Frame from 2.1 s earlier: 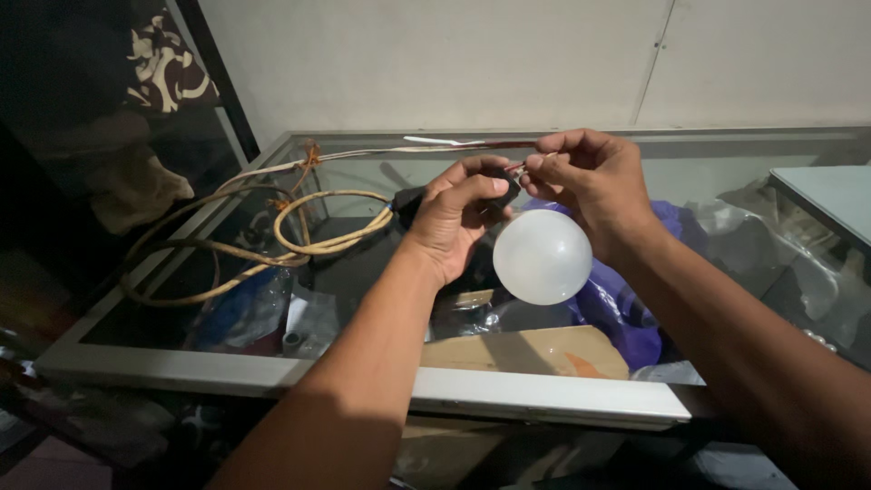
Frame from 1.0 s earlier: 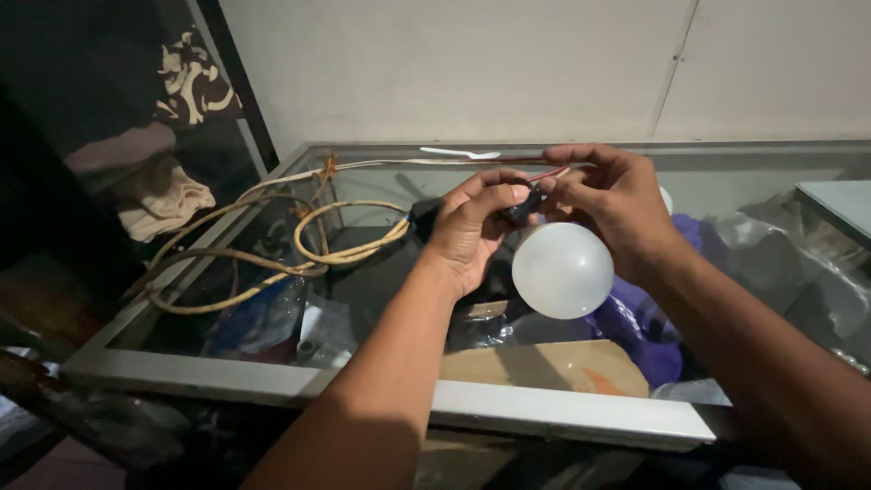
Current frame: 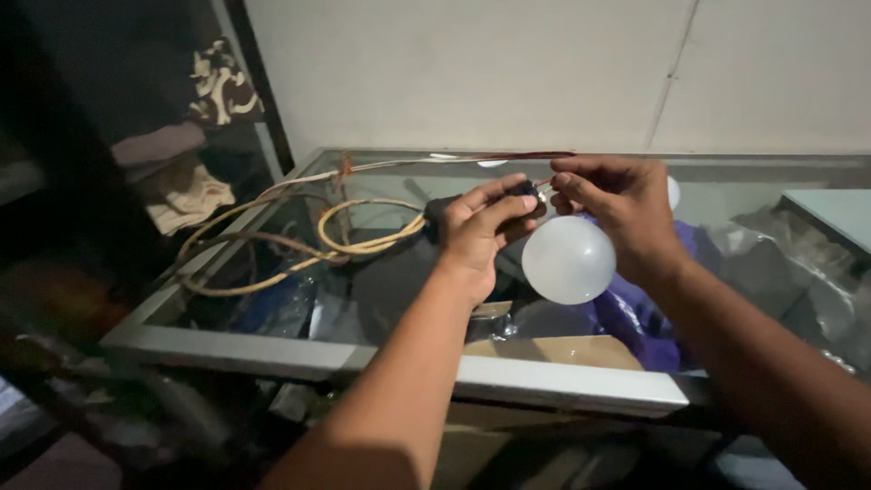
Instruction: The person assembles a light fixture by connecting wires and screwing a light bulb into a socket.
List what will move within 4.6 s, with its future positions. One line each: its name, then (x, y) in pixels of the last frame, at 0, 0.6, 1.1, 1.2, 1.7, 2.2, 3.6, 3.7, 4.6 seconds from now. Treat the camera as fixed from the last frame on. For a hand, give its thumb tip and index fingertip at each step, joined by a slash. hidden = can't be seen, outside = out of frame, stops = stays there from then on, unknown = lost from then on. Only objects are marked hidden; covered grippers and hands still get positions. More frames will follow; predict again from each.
black lamp socket: (520, 197) (517, 206) (522, 217) (523, 221) (521, 219) (519, 216) (520, 214) (520, 216) (485, 199)
electrical cord with red and white wire ends: (456, 159) (453, 177) (456, 180) (456, 182) (452, 180) (453, 185) stops
left hand: (527, 200)/(524, 180) (524, 213)/(518, 190) (531, 210)/(519, 196) (532, 213)/(522, 197) (523, 202)/(519, 198) (524, 208)/(517, 194) (524, 213)/(521, 194) (524, 215)/(521, 195) (475, 176)/(482, 189)
right hand: (562, 179)/(556, 164) (563, 194)/(560, 170) (558, 198)/(560, 180) (557, 201)/(559, 182) (562, 194)/(555, 182) (560, 194)/(556, 183) (556, 205)/(555, 181) (557, 204)/(552, 180) (582, 180)/(574, 168)

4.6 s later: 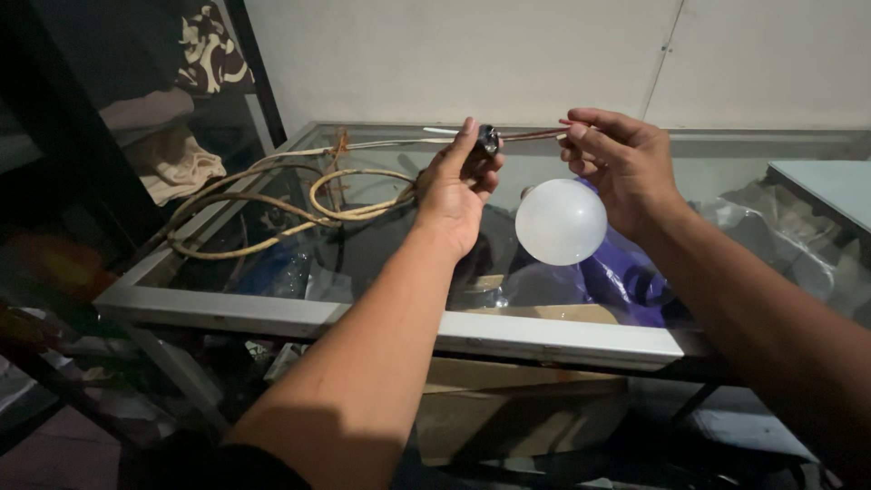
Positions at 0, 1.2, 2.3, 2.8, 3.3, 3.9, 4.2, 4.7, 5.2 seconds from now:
black lamp socket: (480, 150) (515, 165) (520, 168) (519, 171) (518, 173) (518, 169) (516, 169) stops
left hand: (471, 125)/(478, 139) (525, 160)/(501, 155) (529, 158)/(527, 145) (525, 155)/(528, 142) (522, 155)/(524, 146) (520, 150)/(523, 146) (522, 142)/(525, 143) (514, 146)/(516, 145) (510, 145)/(518, 144)
right hand: (578, 129)/(571, 118) (558, 137)/(557, 130) (558, 134)/(559, 123) (549, 144)/(552, 134) (549, 149)/(550, 140) (550, 147)/(553, 139) stops

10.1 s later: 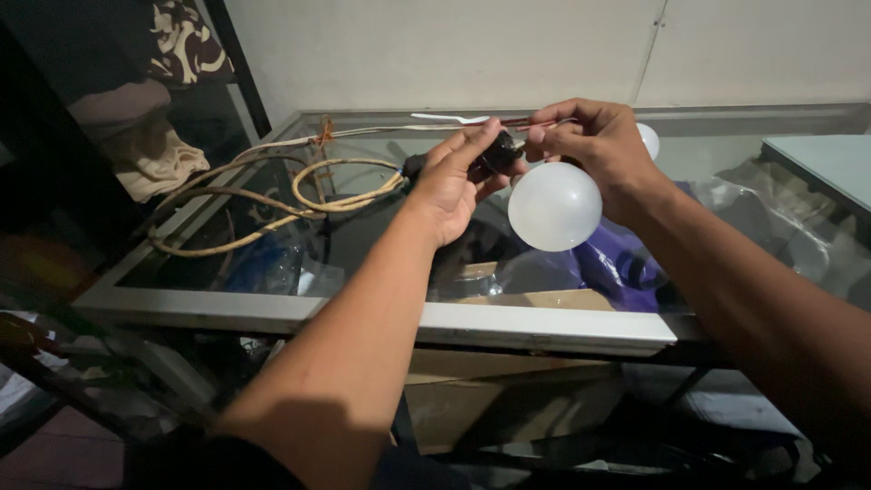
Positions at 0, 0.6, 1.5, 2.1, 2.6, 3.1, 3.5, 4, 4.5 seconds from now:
left hand: (491, 125)/(501, 132) (504, 146)/(504, 128) (509, 158)/(508, 130) (509, 158)/(507, 132) (482, 123)/(502, 133) (506, 147)/(495, 131) (507, 154)/(494, 132) stops
right hand: (535, 134)/(533, 121) (538, 133)/(532, 121) (535, 140)/(526, 135) (535, 144)/(528, 142) (571, 104)/(563, 91) (550, 123)/(541, 116) (551, 117)/(543, 114) (549, 124)/(541, 115) (541, 126)/(536, 120)

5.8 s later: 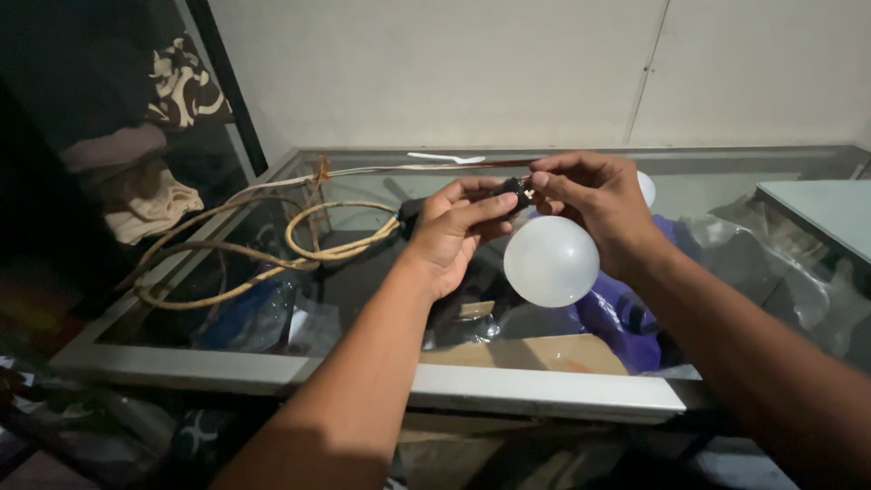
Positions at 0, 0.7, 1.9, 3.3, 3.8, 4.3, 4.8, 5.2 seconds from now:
black lamp socket: (505, 195) (507, 199) (509, 201) (504, 200) (503, 201) (488, 192) (477, 189) (471, 175)
left hand: (505, 199)/(497, 186) (503, 196)/(490, 194) (509, 210)/(492, 191) (506, 205)/(507, 184) (510, 209)/(507, 185) (493, 188)/(490, 175) (484, 186)/(483, 166) (494, 191)/(482, 162)
right hand: (540, 176)/(535, 168) (542, 179)/(535, 173) (542, 183)/(536, 175) (541, 186)/(534, 176) (539, 185)/(532, 179) (546, 181)/(540, 178) (567, 257)/(547, 215) (574, 198)/(574, 166)

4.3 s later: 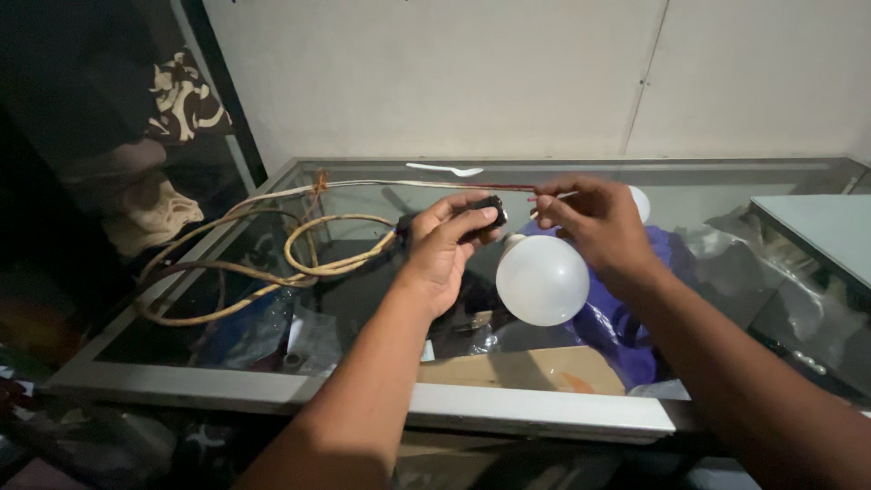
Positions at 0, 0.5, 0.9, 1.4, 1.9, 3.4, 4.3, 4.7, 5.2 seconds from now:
black lamp socket: (485, 214) (474, 211) (468, 197) (480, 199) (482, 201) (485, 209) stops
black socket cap: hidden hidden (570, 205) (505, 186) (509, 195) (513, 205) stops
left hand: (489, 211)/(487, 196) (481, 209)/(480, 188) (490, 214)/(479, 184) (496, 213)/(490, 187) (497, 211)/(485, 188) (505, 224)/(496, 195) (503, 220)/(495, 197) stops
right hand: (542, 203)/(536, 199) (562, 278)/(543, 235) (569, 221)/(568, 188) (514, 198)/(501, 177) (522, 200)/(511, 188) (526, 205)/(523, 202) (527, 209)/(516, 199) (528, 203)/(516, 188) (531, 206)/(519, 190)

